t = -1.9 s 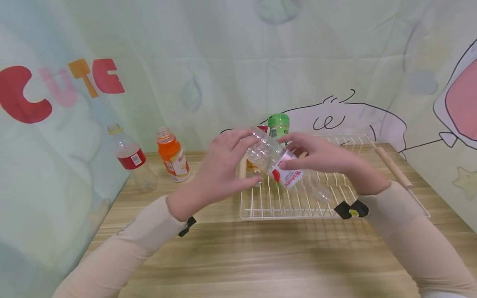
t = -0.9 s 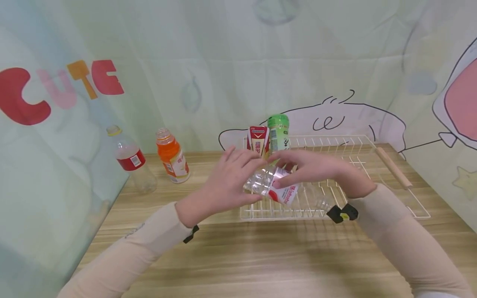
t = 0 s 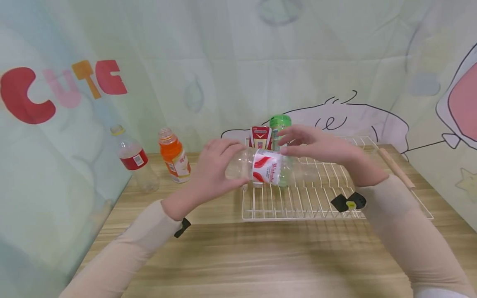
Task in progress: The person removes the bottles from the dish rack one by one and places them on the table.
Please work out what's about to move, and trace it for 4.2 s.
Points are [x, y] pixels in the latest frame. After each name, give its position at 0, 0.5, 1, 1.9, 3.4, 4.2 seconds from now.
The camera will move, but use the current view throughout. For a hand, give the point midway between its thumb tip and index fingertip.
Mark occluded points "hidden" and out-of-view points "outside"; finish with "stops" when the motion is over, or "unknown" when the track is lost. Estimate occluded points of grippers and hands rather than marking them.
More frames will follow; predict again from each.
clear water bottle with red and white label: [270, 168] [245, 145] [228, 131] [211, 135] [210, 150] [209, 150]
left hand: [238, 164] [217, 151] [205, 142] [201, 147] [201, 157] [202, 158]
right hand: [270, 144] [290, 119] [285, 123] [284, 135] [276, 147] [273, 151]

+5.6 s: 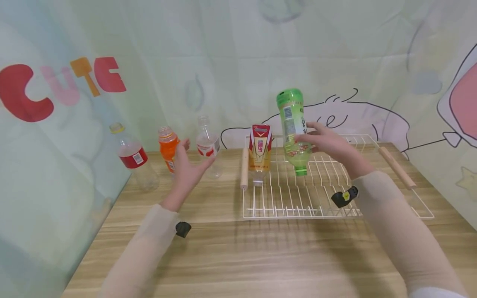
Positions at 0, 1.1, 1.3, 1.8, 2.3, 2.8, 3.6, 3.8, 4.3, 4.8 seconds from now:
green plastic bottle: [294, 132] [277, 158] [278, 167] [276, 188] [273, 193] [273, 193] [267, 187] [260, 184] [231, 164] [192, 153]
left hand: [194, 148] [242, 164] [246, 168] [253, 182] [255, 189] [255, 191] [248, 185] [242, 182] [214, 167] [177, 162]
right hand: [288, 131] [274, 157] [271, 164] [264, 179] [261, 184] [260, 186] [255, 179] [255, 168] [263, 130] [267, 128]

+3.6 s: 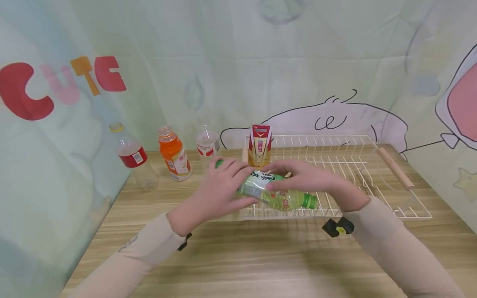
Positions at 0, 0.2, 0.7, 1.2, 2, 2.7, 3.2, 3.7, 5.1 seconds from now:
green plastic bottle: [266, 187] [259, 184] [231, 164] [192, 152] [157, 165] [151, 177] [149, 179] stops
left hand: [247, 185] [241, 181] [214, 166] [177, 162] [150, 171] [145, 181] [143, 183] [142, 184] [136, 183]
right hand: [255, 179] [255, 168] [263, 130] [266, 129] [264, 137] [257, 145] [256, 151] [254, 154] [259, 144]

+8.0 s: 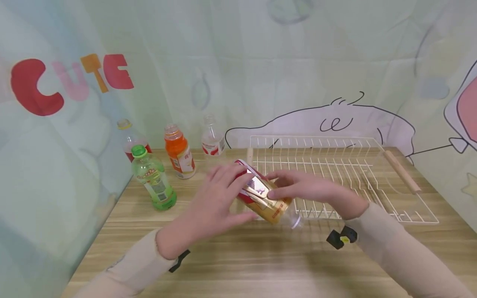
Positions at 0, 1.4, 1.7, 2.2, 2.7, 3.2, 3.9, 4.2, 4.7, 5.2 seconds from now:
bottle with gold and red label: [266, 195] [269, 213] [268, 213] [261, 207] [245, 186] [220, 171] [207, 171] [203, 171] [201, 175] [199, 176]
left hand: [247, 195] [252, 209] [252, 210] [244, 205] [227, 189] [207, 176] [197, 174] [194, 174] [192, 176] [190, 177]
right hand: [256, 186] [252, 199] [253, 200] [257, 182] [284, 162] [316, 174] [324, 200] [326, 205] [324, 213] [322, 215]

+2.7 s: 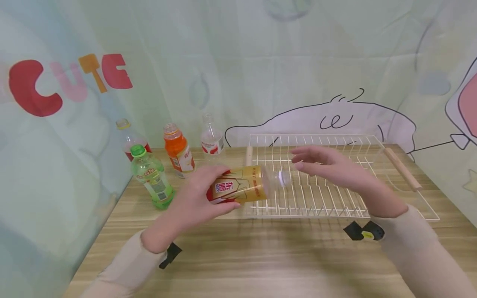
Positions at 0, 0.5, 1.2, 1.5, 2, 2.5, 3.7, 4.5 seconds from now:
bottle with gold and red label: [245, 185] [220, 170] [206, 170] [203, 170] [201, 174] [199, 175] stops
left hand: [227, 188] [206, 175] [196, 173] [193, 173] [192, 175] [190, 177] [188, 179] [187, 179]
right hand: [284, 160] [316, 172] [325, 198] [326, 203] [325, 211] stops

